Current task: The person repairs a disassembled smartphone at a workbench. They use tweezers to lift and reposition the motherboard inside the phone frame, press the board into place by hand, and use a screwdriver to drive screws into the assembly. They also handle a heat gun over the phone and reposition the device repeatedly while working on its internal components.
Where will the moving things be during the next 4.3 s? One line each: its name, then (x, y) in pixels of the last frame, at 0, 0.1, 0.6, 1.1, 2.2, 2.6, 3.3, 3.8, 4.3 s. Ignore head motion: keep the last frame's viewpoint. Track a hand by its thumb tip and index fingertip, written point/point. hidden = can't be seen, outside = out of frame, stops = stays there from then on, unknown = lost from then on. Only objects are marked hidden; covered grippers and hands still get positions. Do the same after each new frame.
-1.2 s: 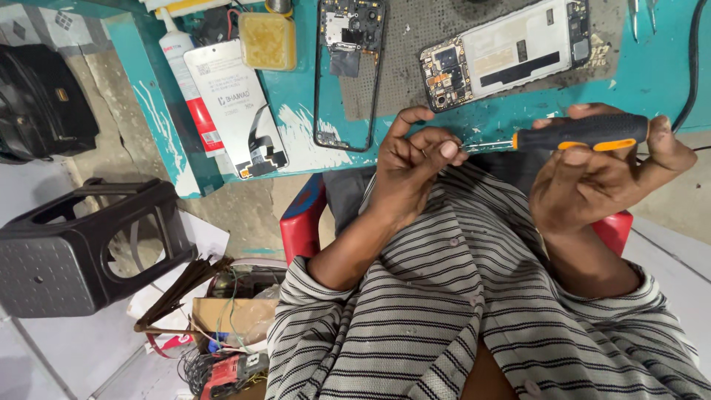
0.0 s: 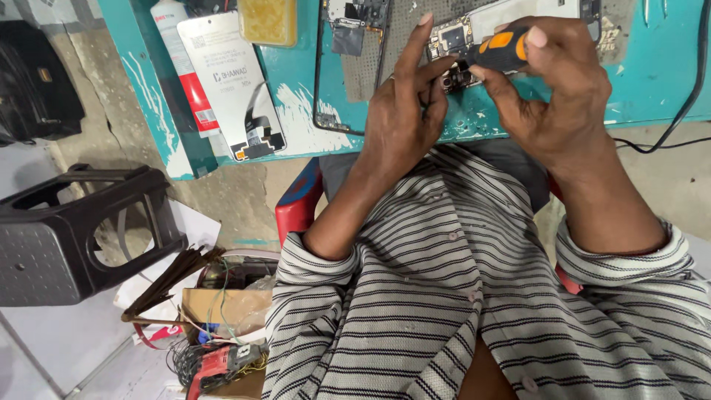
black and orange screwdriver: (500, 52) (496, 53) (505, 57) (505, 57) (510, 47) (517, 47) (548, 34) (573, 17) (565, 7)
opened smartphone with exposed motherboard: (511, 30) (511, 30) (508, 29) (508, 30) (506, 32) (515, 31) (545, 19) (571, 5) (573, 5)
left hand: (443, 79)/(417, 26) (441, 82)/(419, 28) (449, 88)/(445, 27) (450, 92)/(440, 28) (450, 95)/(436, 31) (469, 88)/(440, 30) (487, 84)/outside (500, 73)/outside (466, 60)/outside
right hand: (482, 70)/(535, 44) (483, 71)/(531, 44) (497, 71)/(535, 54) (496, 72)/(536, 53) (497, 71)/(542, 38) (496, 72)/(546, 35) (507, 69)/(584, 9) (529, 48)/outside (530, 56)/outside

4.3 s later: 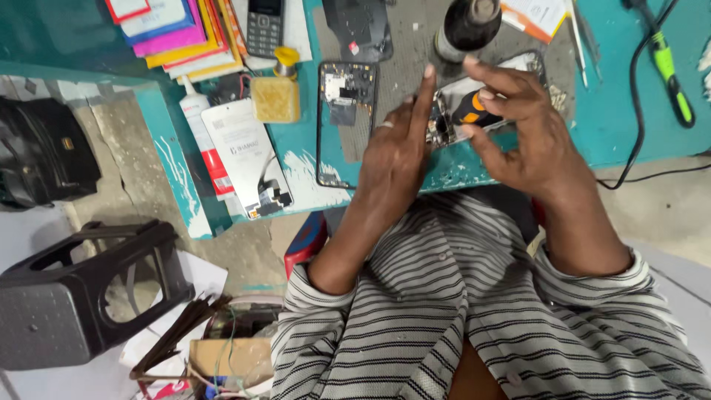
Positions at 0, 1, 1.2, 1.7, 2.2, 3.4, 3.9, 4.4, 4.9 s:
black and orange screwdriver: (472, 110) (472, 120) (471, 121) (473, 115) (471, 124) (517, 101) (536, 104) (519, 118) (452, 114)
opened smartphone with exposed motherboard: (485, 100) (480, 104) (480, 105) (483, 101) (478, 106) (473, 109) (471, 105) (470, 108) (464, 117)
left hand: (422, 135)/(419, 71) (438, 141)/(436, 78) (431, 140)/(436, 73) (431, 128)/(431, 65) (433, 140)/(430, 75) (433, 157)/(431, 133) (427, 149)/(432, 133) (424, 159)/(430, 139) (418, 152)/(415, 122)
right hand: (459, 136)/(487, 105) (454, 134)/(490, 117) (453, 134)/(492, 118) (455, 132)/(488, 111) (456, 140)/(490, 121) (515, 116)/(571, 96) (546, 118)/(596, 95) (513, 127)/(502, 112) (442, 140)/(439, 121)

